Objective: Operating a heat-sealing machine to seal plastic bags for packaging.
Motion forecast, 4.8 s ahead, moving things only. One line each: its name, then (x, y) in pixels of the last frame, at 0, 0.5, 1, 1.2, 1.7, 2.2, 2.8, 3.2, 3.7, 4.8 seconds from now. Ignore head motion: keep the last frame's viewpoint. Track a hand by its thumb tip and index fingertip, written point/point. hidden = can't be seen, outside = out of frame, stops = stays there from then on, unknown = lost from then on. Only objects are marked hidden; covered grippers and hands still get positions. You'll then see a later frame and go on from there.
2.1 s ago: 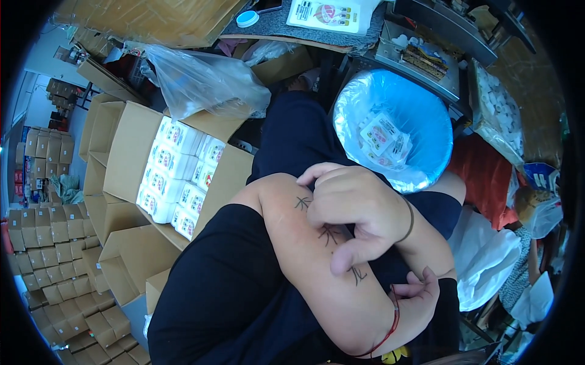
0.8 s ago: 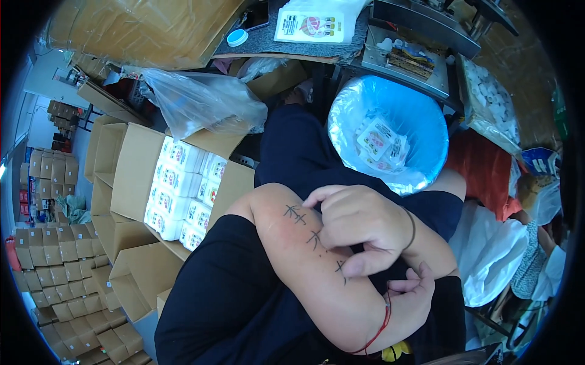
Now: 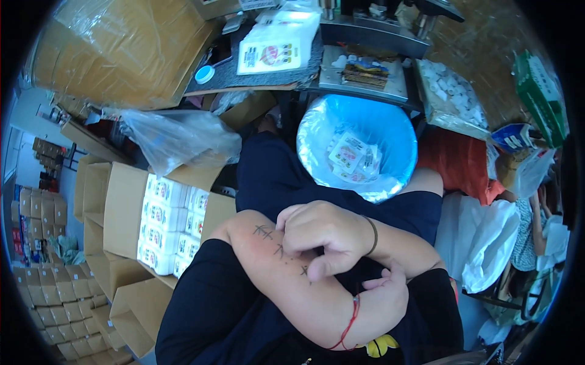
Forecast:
left hand: (373, 301)/(376, 287) (377, 289)/(397, 271) (376, 292)/(397, 275) (373, 291)/(395, 273) (371, 290)/(393, 273) (370, 286)/(389, 272) (371, 291)/(394, 275) (368, 285)/(391, 271) (367, 288)/(391, 273) (369, 289)/(394, 276)
right hand: (313, 283)/(302, 254) (301, 268)/(292, 244) (301, 260)/(291, 238) (291, 268)/(286, 243) (295, 258)/(291, 241) (297, 265)/(292, 249) (321, 269)/(307, 249) (285, 260)/(277, 243) (296, 264)/(283, 252) (289, 241)/(274, 232)

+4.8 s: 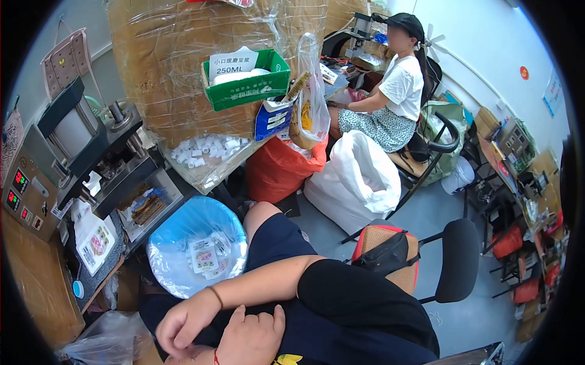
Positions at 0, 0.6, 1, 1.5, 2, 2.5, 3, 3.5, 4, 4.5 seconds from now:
white printed soup pouch: (96, 244) (96, 244) (96, 244) (96, 244) (96, 244) (96, 244) (96, 244) (96, 244) (96, 244) (108, 252)
left hand: (272, 332)/(278, 308) (274, 331)/(278, 305) (274, 329)/(279, 306) (274, 327)/(279, 305) (276, 328)/(281, 306) (277, 332)/(283, 307) (246, 338)/(251, 316) (198, 307)/(197, 278) (114, 284)/(108, 245) (138, 264)/(117, 248)
right hand: (187, 355)/(185, 356) (181, 361)/(177, 359) (175, 360)/(179, 359) (177, 361)/(175, 358) (178, 353)/(177, 354) (181, 348)/(175, 349) (210, 292)/(197, 285) (217, 157)/(223, 146) (201, 155)/(195, 149) (213, 148)/(213, 138)

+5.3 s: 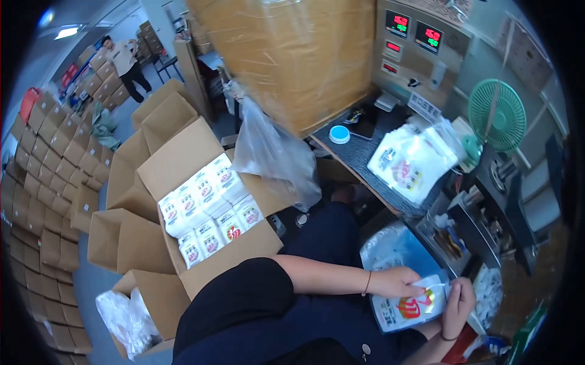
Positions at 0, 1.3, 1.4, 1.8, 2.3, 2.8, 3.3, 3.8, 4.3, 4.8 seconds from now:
white printed soup pouch: (411, 303) (409, 328) (405, 326) (403, 308) (425, 271) (424, 271) (424, 271) hidden hidden hidden
white printed soup pouch: (405, 171) (405, 171) (405, 171) (405, 171) (405, 171) (405, 169) (425, 267) (417, 304) (416, 303) (415, 294)
small white plastic spout: (448, 287) hidden hidden (437, 291) hidden hidden hidden hidden hidden hidden
small white plastic spout: hidden hidden hidden hidden (478, 290) (483, 295) (450, 275) (448, 284) (446, 289) (448, 269)
left hand: (423, 293)/(413, 293) (414, 318)/(414, 318) (411, 315)/(410, 315) (407, 303)/(407, 306) (428, 265)/(433, 262) (402, 205)/(414, 179) (415, 267)/(411, 265) (417, 301)/(418, 304) (415, 304)/(418, 305) (417, 295)/(422, 294)
right hand: (458, 281)/(454, 284) (442, 329)/(447, 330) (436, 328)/(442, 327) (453, 293)/(455, 283) (473, 290)/(480, 285) (481, 295)/(487, 293) (451, 281)/(452, 277) (453, 283)/(449, 282) (452, 283)/(449, 283) (475, 285)/(483, 276)

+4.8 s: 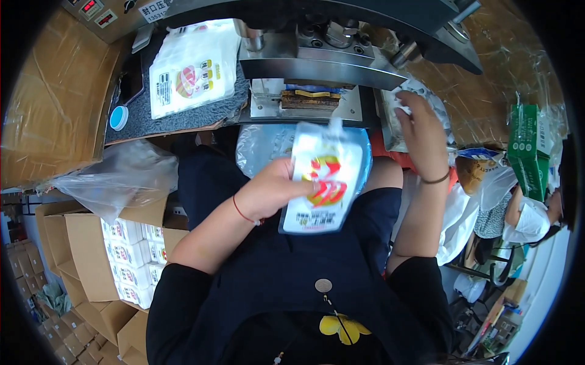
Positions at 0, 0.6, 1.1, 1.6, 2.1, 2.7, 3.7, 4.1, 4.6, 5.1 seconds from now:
white printed soup pouch: (323, 181) (311, 146) (311, 146) hidden hidden hidden hidden hidden hidden hidden
white printed soup pouch: (190, 82) (187, 87) (300, 167) (318, 174) (311, 146) hidden hidden hidden hidden hidden
white printed soup pouch: hidden hidden (187, 86) (187, 86) (186, 84) (317, 170) (315, 150) (315, 150) (315, 150) hidden
white printed soup pouch: hidden hidden hidden hidden hidden (187, 85) (187, 83) (263, 151) (337, 198) (307, 150)
small white plastic spout: (402, 106) (374, 115) (337, 127) (330, 115) hidden hidden hidden hidden hidden hidden
small white plastic spout: hidden hidden hidden hidden hidden hidden (403, 111) (383, 131) (349, 150) hidden
left hand: (321, 188)/(330, 177) (218, 108)/(202, 80) (291, 172)/(285, 167) (318, 177)/(325, 164) (222, 101)/(206, 75) (302, 173)/(301, 173) (218, 101)/(205, 72) (263, 153)/(262, 152) (327, 192)/(332, 188) (280, 118)/(274, 103)
right hand: (393, 115)/(394, 99) (424, 114)/(426, 114) (339, 137)/(335, 127) (412, 121)/(399, 120) (391, 145)/(385, 147) (343, 131)/(347, 123) (401, 114)/(403, 103) (395, 127)/(392, 118) (360, 132)/(359, 126) (394, 110)/(398, 96)

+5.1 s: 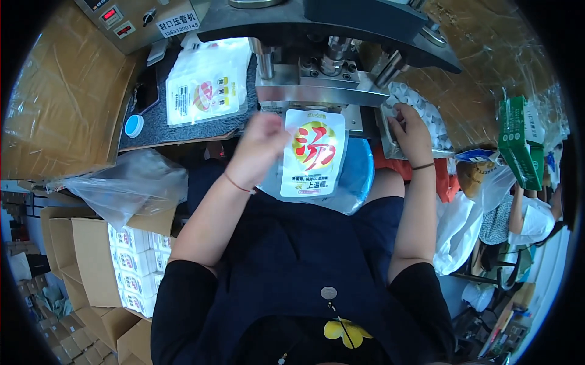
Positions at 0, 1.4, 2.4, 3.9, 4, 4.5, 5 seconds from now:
white printed soup pouch: (204, 95) (342, 197) (306, 164) (306, 164) (306, 164) hidden hidden
white printed soup pouch: hidden (206, 91) (232, 132) (335, 202) (325, 196) (315, 154) (320, 152)
white printed soup pouch: hidden hidden (202, 93) (202, 93) (202, 93) (202, 93) (219, 128)
small white plastic spout: (391, 112) (357, 152) hidden hidden hidden hidden hidden
small white plastic spout: hidden hidden hidden (352, 154) (338, 147) hidden hidden
left hand: (287, 128)/(281, 116) (330, 204)/(339, 202) (227, 145)/(233, 135) (325, 207)/(333, 201) (322, 202)/(329, 192) (286, 131)/(280, 122) (221, 148)/(225, 134)
right hand: (393, 120)/(395, 107) (377, 142)/(371, 131) (403, 118)/(407, 110) (365, 148)/(359, 144) (387, 124)/(383, 117) (395, 122)/(398, 112) (474, 154)/(478, 144)

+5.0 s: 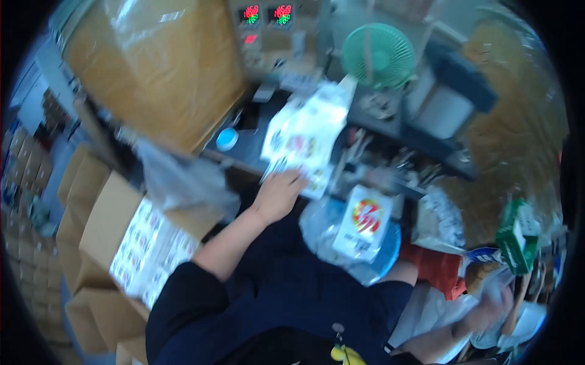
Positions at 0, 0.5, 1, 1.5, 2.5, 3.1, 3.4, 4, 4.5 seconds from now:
white printed soup pouch: (298, 176) (304, 213) (343, 267) (361, 275) (367, 222) (369, 220) (369, 220) hidden hidden
white printed soup pouch: (297, 141) (297, 141) (297, 141) (297, 141) (297, 141) (305, 185) (367, 242) (361, 227) (362, 225)
white printed soup pouch: hidden hidden hidden hidden hidden (301, 144) (301, 144) (301, 144) (304, 169)
small white plastic spout: hidden hidden hidden hidden hidden hidden (393, 214) (376, 187) hidden
left hand: (293, 191)/(300, 183) (297, 210)/(294, 212) (333, 255)/(336, 253) (351, 261)/(354, 258) (356, 216)/(359, 210) (300, 184)/(307, 182) (359, 239)/(356, 244) (358, 225)/(364, 222) (303, 185)/(311, 169)
right hand: (478, 245)/(483, 238) (353, 244)/(354, 241) (367, 238)/(372, 236) (384, 249)/(385, 247) (426, 215)/(431, 204) (445, 214)/(452, 202) (402, 216)/(400, 212) (430, 228)/(431, 223) (440, 219)/(442, 213)

